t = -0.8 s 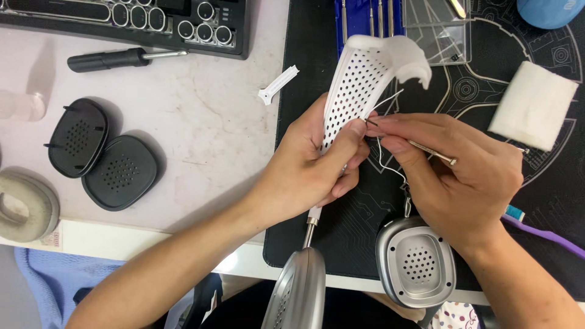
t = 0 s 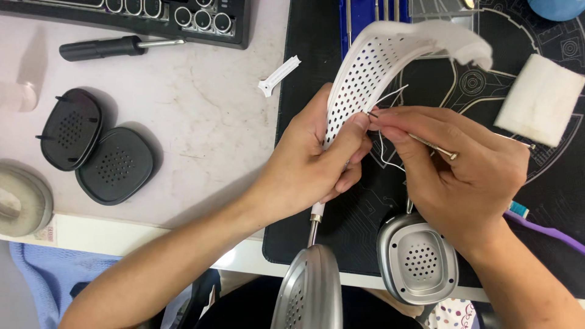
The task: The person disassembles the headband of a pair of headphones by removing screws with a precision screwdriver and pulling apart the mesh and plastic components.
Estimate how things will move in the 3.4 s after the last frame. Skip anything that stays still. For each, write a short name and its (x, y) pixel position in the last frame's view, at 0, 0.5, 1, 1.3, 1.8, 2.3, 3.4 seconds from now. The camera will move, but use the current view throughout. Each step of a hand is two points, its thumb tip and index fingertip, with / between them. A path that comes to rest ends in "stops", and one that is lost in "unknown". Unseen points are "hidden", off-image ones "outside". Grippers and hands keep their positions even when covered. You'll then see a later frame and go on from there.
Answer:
silver precision screwdriver: (414, 137) (409, 139) (406, 143) (406, 141) (412, 138) (406, 137) (401, 141)
right hand: (392, 116)/(387, 117) (384, 114)/(383, 118) (382, 115)/(381, 120) (385, 115)/(380, 118) (386, 119)/(385, 118) (387, 117)/(377, 117) (387, 112)/(375, 119)

